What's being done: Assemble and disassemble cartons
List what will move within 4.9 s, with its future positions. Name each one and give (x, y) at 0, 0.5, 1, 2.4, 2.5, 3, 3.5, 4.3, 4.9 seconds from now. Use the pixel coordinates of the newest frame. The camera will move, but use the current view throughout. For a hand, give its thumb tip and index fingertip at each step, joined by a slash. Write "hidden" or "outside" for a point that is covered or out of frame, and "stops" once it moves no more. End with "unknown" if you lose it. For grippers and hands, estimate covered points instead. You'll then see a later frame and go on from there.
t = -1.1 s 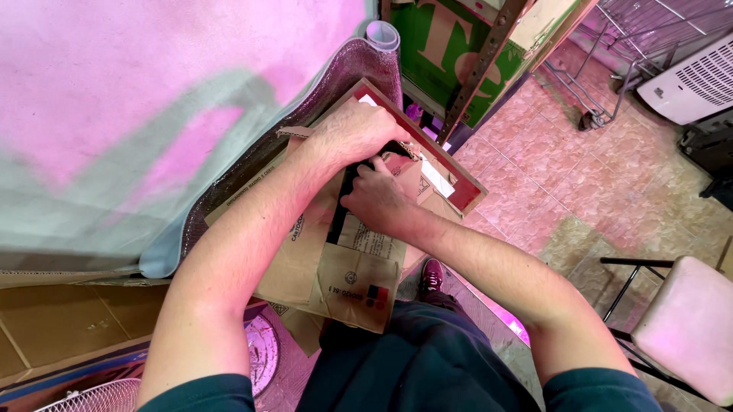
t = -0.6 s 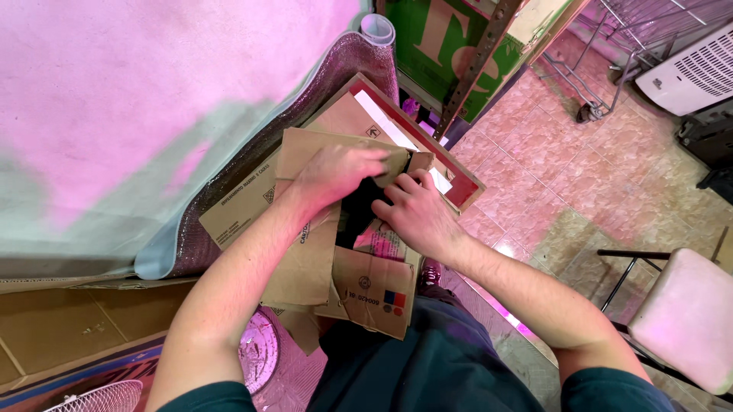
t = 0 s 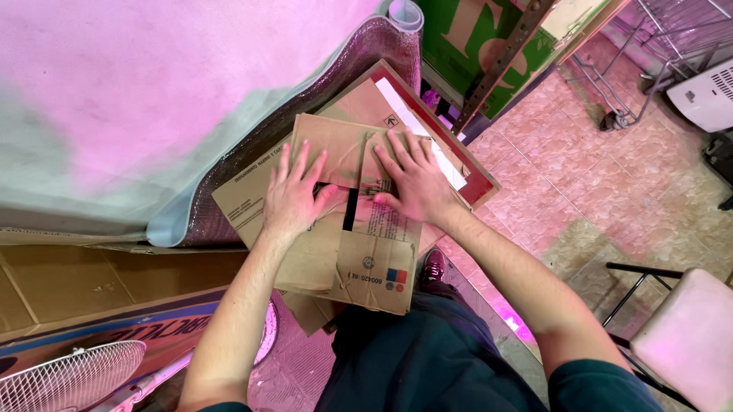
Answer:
small brown cardboard box with red and blue logo: (349, 214) (348, 218) (429, 216) outside outside outside outside outside outside
left hand: (336, 184)/(323, 154) (317, 173)/(284, 150) (369, 168)/(334, 151) (723, 111)/(680, 77) (706, 76)/(687, 80) (697, 43)/(655, 38) outside outside outside
right hand: (368, 202)/(375, 147) (373, 171)/(404, 134) (451, 184)/(485, 154) outside outside outside outside outside outside

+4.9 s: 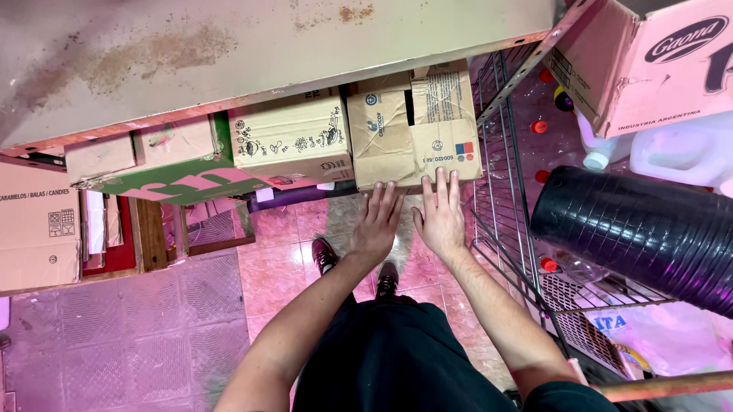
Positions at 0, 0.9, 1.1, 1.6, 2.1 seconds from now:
small brown cardboard box with red and blue logo: (413, 128) (404, 109) (399, 108) (397, 115) (339, 162)
left hand: (392, 217)/(404, 194) (384, 167)/(384, 155) (378, 167)/(377, 157) (390, 185)/(389, 177) (187, 265)/(164, 236)
right hand: (415, 207)/(424, 176) (413, 164)/(409, 116) (405, 162)/(403, 109) (402, 156)/(411, 110) (230, 242)/(249, 210)

